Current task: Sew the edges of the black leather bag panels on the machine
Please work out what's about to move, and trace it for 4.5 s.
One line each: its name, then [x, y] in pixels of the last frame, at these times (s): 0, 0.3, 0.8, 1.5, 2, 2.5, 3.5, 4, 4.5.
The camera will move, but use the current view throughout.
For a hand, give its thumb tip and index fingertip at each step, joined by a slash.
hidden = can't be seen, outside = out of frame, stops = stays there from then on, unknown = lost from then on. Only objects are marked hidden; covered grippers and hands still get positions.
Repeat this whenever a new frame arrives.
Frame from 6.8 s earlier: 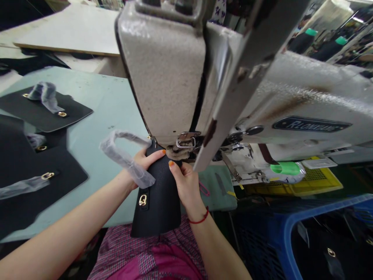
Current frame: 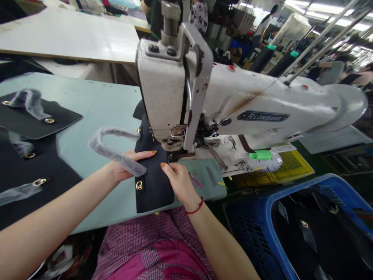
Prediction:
black leather panel with wrapped handle: [152, 163] [151, 165] [152, 162] [153, 160] [155, 159] [155, 162] [154, 160] [158, 159] [153, 154]
left hand: [155, 156]/[161, 151] [155, 155]/[160, 151] [154, 152]/[159, 148] [155, 150]/[159, 148] [156, 156]/[159, 150] [161, 161]/[163, 155] [163, 159]/[159, 154] [159, 149]/[160, 143] [153, 136]/[157, 134]
right hand: [162, 164]/[165, 177] [163, 164]/[168, 177] [163, 161]/[171, 172] [163, 158]/[169, 171] [171, 160]/[174, 170] [177, 153]/[179, 158] [178, 153]/[178, 159] [174, 157]/[175, 168] [170, 166]/[167, 173]

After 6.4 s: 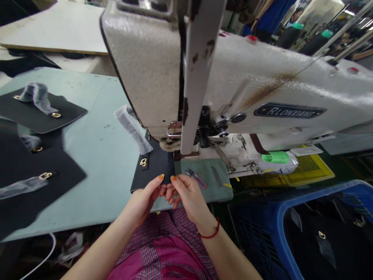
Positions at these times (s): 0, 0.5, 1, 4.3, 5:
black leather panel with wrapped handle: [156, 158] [155, 159] [155, 156] [133, 152] [126, 174]
left hand: [163, 175]/[161, 196] [166, 179]/[166, 189] [167, 174]/[168, 183] [146, 166]/[154, 149] [155, 178]/[155, 147]
right hand: [172, 176]/[168, 188] [172, 177]/[173, 192] [171, 172]/[172, 185] [161, 156]/[168, 172] [169, 156]/[177, 171]

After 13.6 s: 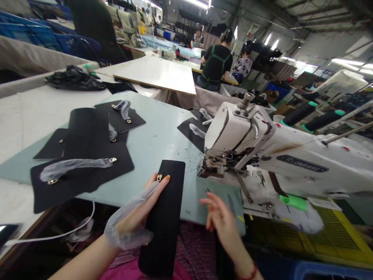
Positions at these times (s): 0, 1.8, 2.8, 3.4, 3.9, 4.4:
black leather panel with wrapped handle: [165, 214] [185, 144] stops
black leather panel with wrapped handle: [82, 175] [164, 210] outside [143, 258] [147, 244] [155, 250]
plain black leather panel: hidden hidden hidden [218, 264] [162, 258] [167, 263]
left hand: [161, 199]/[167, 179] [155, 243]/[164, 201] unknown
right hand: [214, 206]/[208, 196] [180, 232]/[173, 217] outside [254, 216]/[225, 214] [194, 234]/[186, 240] [198, 243]/[185, 247]

